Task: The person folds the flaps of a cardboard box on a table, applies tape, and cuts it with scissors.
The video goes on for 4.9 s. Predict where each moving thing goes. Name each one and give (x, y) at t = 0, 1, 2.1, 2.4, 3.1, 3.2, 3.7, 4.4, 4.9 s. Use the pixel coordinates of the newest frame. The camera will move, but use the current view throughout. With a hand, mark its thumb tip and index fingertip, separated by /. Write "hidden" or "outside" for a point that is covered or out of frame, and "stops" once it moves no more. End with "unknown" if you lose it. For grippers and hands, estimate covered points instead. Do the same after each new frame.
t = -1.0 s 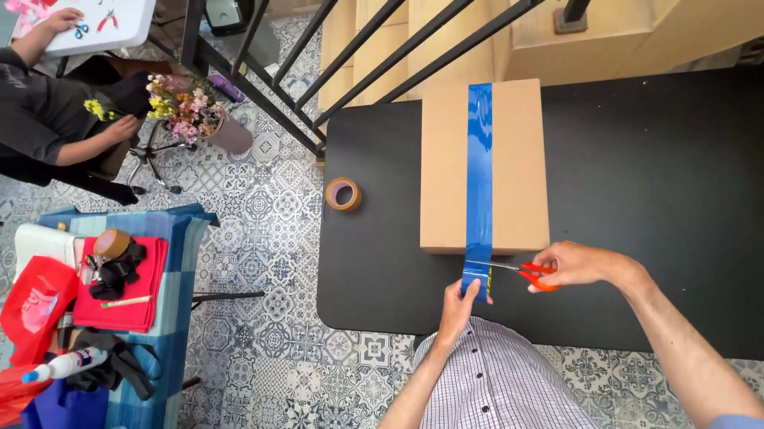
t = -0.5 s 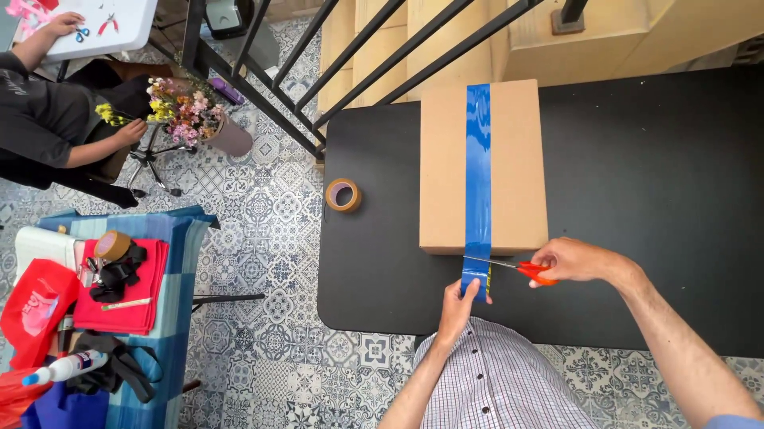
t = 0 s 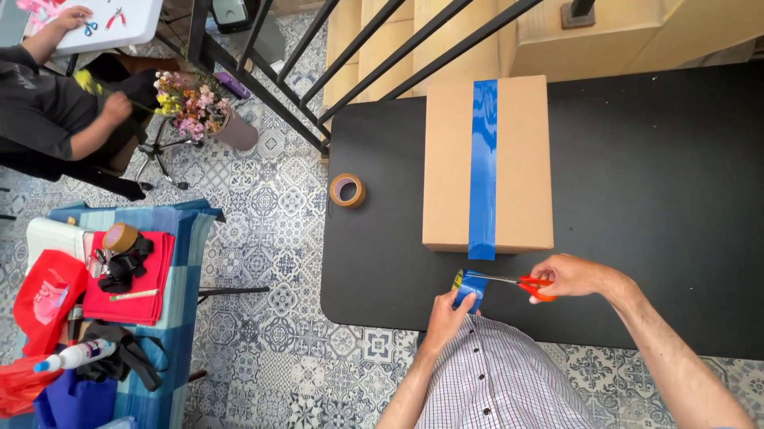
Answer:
red-handled scissors: (523, 284) (527, 289) (538, 295) stops
blue tape roll: (469, 291) (382, 284) stops
left hand: (478, 295)/(474, 310) (405, 292)/(388, 287) (475, 249)/(477, 257) (474, 253)/(462, 266) (482, 255)/(450, 218) (480, 256)/(451, 219) (477, 255)/(454, 222) (447, 153)/(445, 129) (442, 165)/(442, 136)
right hand: (534, 302)/(534, 293) (510, 283)/(505, 294) (485, 255)/(484, 267) (485, 252)/(485, 265) (490, 258)/(509, 255) (482, 250)/(505, 237) (483, 252)/(504, 237) (465, 224)/(446, 209) (464, 141)/(448, 127)

